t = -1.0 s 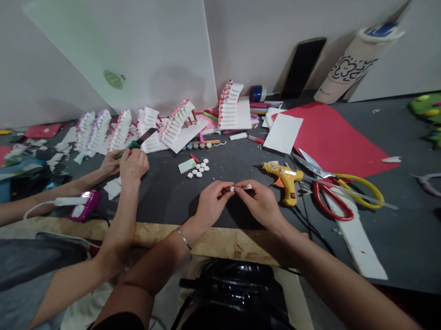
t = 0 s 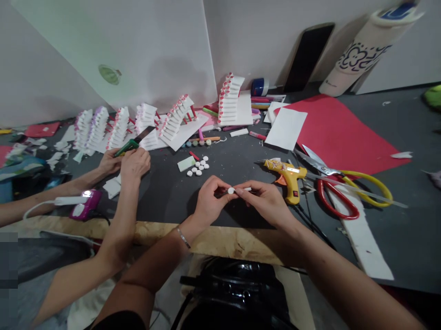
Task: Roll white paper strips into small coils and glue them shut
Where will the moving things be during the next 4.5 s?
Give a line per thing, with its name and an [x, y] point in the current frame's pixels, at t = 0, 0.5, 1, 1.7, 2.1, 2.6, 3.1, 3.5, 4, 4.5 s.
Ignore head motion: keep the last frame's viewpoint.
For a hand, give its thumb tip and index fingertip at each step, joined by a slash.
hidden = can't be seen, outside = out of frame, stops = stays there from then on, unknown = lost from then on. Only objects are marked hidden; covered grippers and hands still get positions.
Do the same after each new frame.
small white paper coil: [231, 191] [235, 190] [231, 188] [234, 193] [234, 189] [233, 189] [233, 189] [227, 181] [207, 173] [206, 171]
left hand: [238, 193]/[228, 193] [237, 195]/[241, 186] [234, 190]/[234, 187] [239, 197]/[239, 187] [232, 191]/[239, 186] [236, 192]/[236, 189] [235, 192]/[237, 187] [230, 185]/[230, 182] [209, 173]/[209, 174] [209, 173]/[211, 172]
right hand: [235, 192]/[233, 192] [234, 191]/[235, 192] [237, 190]/[236, 192] [236, 192]/[236, 197] [236, 190]/[236, 192] [237, 190]/[237, 191] [239, 190]/[238, 193] [247, 183]/[247, 187] [272, 200]/[268, 191] [342, 204]/[346, 203]

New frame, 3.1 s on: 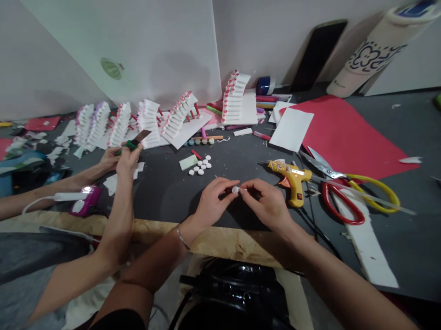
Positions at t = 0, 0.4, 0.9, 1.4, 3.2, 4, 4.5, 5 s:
small white paper coil: [236, 190] [230, 181] [209, 172] [209, 170] [214, 178] [223, 188] [225, 190] [227, 192]
scissors with red and yellow handles: [338, 182] [338, 182] [338, 182] [338, 182] [366, 208] [280, 206] [244, 182] [244, 181]
left hand: [238, 193]/[240, 187] [233, 185]/[233, 182] [212, 172]/[211, 174] [212, 173]/[214, 172] [216, 185]/[217, 179] [226, 191]/[229, 185] [228, 197]/[237, 195] [229, 196]/[234, 191]
right hand: [242, 190]/[240, 193] [250, 184]/[250, 188] [276, 202]/[272, 193] [347, 208]/[350, 207] [346, 227]/[357, 196] [263, 218]/[275, 199] [227, 195]/[239, 179] [225, 194]/[239, 179]

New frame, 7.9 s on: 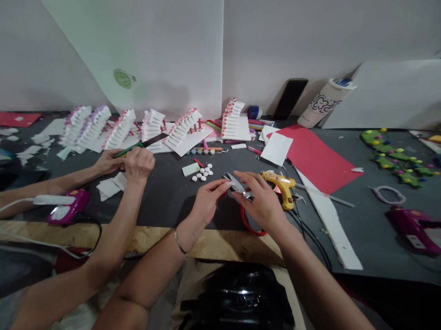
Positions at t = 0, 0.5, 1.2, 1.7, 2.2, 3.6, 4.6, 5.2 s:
small white paper coil: [229, 183] [232, 185] [232, 187] [225, 180] [222, 179] stops
yellow hot glue gun: [281, 183] [281, 183] [281, 183] [282, 182] hidden [260, 189] [263, 189] [280, 176]
left hand: [231, 186]/[229, 183] [231, 185]/[233, 185] [234, 187]/[234, 185] [226, 180]/[224, 179] [222, 179]/[220, 177] stops
right hand: [239, 190]/[235, 175] [235, 187]/[232, 187] [234, 186]/[233, 190] [278, 187]/[290, 193] unknown

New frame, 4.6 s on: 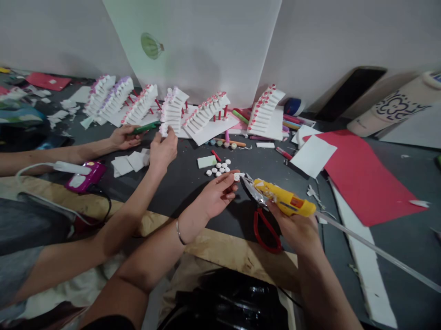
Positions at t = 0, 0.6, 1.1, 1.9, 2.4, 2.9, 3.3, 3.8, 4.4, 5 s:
small white paper coil: [237, 177] [239, 178] [241, 182] [242, 182] [240, 182] [242, 182] [240, 181] [244, 182] [216, 189] [216, 188]
yellow hot glue gun: [285, 199] [310, 188] [306, 192] stops
left hand: [237, 176]/[237, 175] [237, 177]/[238, 177] [242, 180]/[240, 179] [245, 184]/[244, 181] [244, 183]/[242, 181] [238, 182]/[241, 180] [235, 181]/[238, 179] [245, 182]/[243, 181] [211, 193]/[222, 178] [215, 191]/[214, 187]
right hand: [267, 200]/[269, 202] [305, 198]/[301, 198] [252, 185]/[251, 181] [249, 189]/[242, 189] [246, 191]/[238, 189] [249, 192]/[241, 188] [248, 192]/[238, 187] [254, 189]/[246, 187] [270, 183]/[274, 187] [275, 183]/[280, 179]

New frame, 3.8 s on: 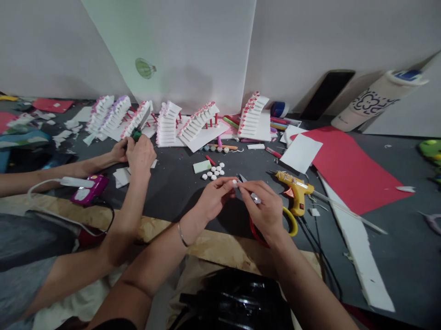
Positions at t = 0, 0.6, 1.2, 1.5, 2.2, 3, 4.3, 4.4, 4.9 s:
small white paper coil: [234, 182] [212, 192] [212, 191] [212, 189] [210, 183] [214, 191] [211, 181] stops
left hand: [236, 183]/[235, 182] [207, 196]/[217, 181] [212, 194]/[211, 191] [210, 192]/[215, 188] [206, 187]/[209, 185] [214, 198]/[217, 198] outside outside [237, 246]/[233, 251]
right hand: [245, 188]/[237, 187] [258, 182]/[264, 185] [263, 181]/[267, 177] [264, 181]/[268, 177] [263, 181]/[265, 178] [232, 197]/[232, 206] outside outside [322, 176]/[319, 173]

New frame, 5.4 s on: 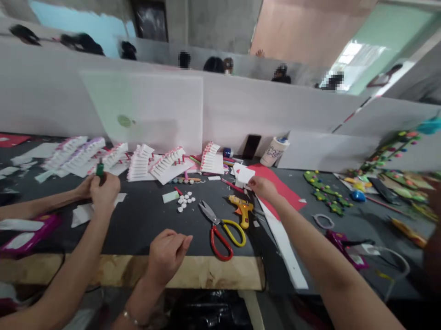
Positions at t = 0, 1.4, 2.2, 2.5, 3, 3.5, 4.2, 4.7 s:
scissors with red and yellow handles: [218, 223] [218, 223] [218, 223] [218, 223] hidden hidden [221, 228] [252, 233]
folded white paper sheet: [243, 174] [228, 224] [224, 208] [215, 219] [212, 229] [209, 233] [180, 230] [196, 221]
left hand: [188, 238]/[183, 253] [220, 214]/[218, 225] [221, 228]/[219, 223] [218, 229]/[213, 224] [191, 222]/[188, 228] [186, 218]/[179, 205] [167, 238]/[163, 234] [188, 224]/[182, 233]
right hand: [248, 183]/[250, 185] [244, 193]/[243, 194] [226, 221]/[225, 226] [222, 231]/[221, 236] [234, 215]/[234, 219] [215, 218]/[215, 224] [228, 243]/[226, 231] [250, 253]/[234, 233]

